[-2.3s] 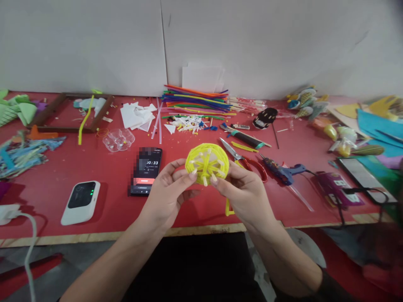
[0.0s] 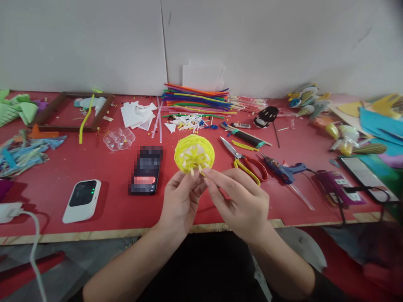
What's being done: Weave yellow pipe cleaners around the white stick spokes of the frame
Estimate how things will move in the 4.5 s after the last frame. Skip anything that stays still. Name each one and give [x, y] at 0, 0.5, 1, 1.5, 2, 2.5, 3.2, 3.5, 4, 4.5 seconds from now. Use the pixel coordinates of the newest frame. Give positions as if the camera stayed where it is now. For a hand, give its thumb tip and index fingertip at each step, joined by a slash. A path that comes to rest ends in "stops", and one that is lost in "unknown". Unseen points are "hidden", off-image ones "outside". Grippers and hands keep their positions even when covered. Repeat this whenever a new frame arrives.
yellow woven frame with white stick spokes: [195, 155] [197, 155] [188, 153] [186, 153] [181, 150] [182, 151] [188, 147] [188, 144] [185, 145] [183, 145]
long yellow pipe cleaner: hidden hidden [217, 183] [213, 181] [202, 178] [222, 196] [226, 194] [226, 196] [221, 197] [221, 206]
left hand: [201, 169]/[196, 170] [201, 168]/[197, 171] [197, 169]/[192, 163] [198, 176]/[193, 171] [195, 170]/[190, 167] [197, 169]/[188, 166] [205, 181]/[194, 169] [206, 185]/[197, 167] [205, 183]/[193, 164] [208, 184]/[193, 161]
right hand: [213, 181]/[205, 171] [213, 183]/[204, 173] [224, 190]/[222, 193] [220, 189]/[216, 189] [209, 191]/[201, 181] [209, 182]/[202, 181] [206, 186]/[209, 183] [208, 189]/[208, 182] [211, 200]/[216, 184] [215, 212]/[209, 189]

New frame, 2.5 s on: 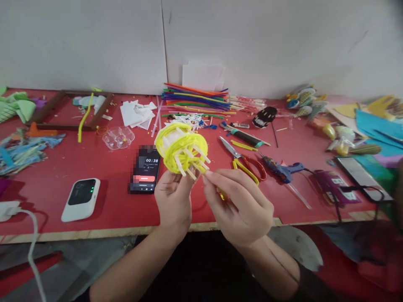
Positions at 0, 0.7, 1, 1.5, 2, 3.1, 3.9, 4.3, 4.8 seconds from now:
yellow woven frame with white stick spokes: [182, 149] [189, 146] [188, 142] [186, 144] [184, 144] [191, 147] stops
long yellow pipe cleaner: [222, 194] [225, 192] [226, 194] [221, 194] [222, 203] [249, 218] [229, 240] [225, 244] [239, 236]
left hand: [197, 167]/[188, 164] [205, 179]/[194, 168] [206, 183]/[197, 165] [205, 181]/[193, 162] [208, 182]/[193, 159] [210, 183]/[198, 163] [214, 187]/[200, 165] [212, 180]/[205, 167] [209, 180]/[203, 165]
right hand: [209, 180]/[203, 179] [206, 184]/[209, 181] [208, 187]/[209, 180] [211, 198]/[217, 181] [215, 209]/[210, 187] [212, 183]/[220, 179] [210, 187]/[211, 177] [209, 186]/[211, 179] [215, 189]/[208, 178]

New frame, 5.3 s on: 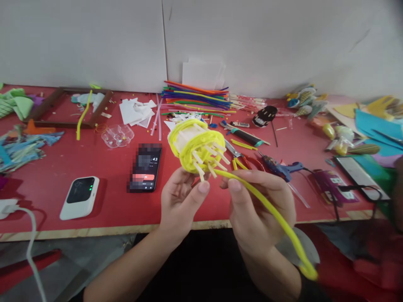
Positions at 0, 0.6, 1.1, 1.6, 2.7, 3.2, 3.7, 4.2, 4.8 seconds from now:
long yellow pipe cleaner: [280, 218] [265, 240] [257, 248] [262, 248] [258, 249] [283, 233] [274, 236] [302, 197] [258, 230]
left hand: [205, 183]/[202, 166] [210, 185]/[205, 165] [206, 181]/[203, 172] [193, 173]/[202, 168] [213, 182]/[205, 167] [214, 189]/[203, 170] [215, 191]/[204, 171] [211, 179]/[202, 165] [206, 175]/[200, 166]
right hand: [230, 182]/[244, 174] [222, 186]/[227, 180] [213, 185]/[209, 184] [207, 188]/[203, 192] [209, 192]/[206, 198] [216, 184]/[217, 184] [204, 184]/[207, 180] [198, 177]/[205, 175] [205, 174]/[209, 179]

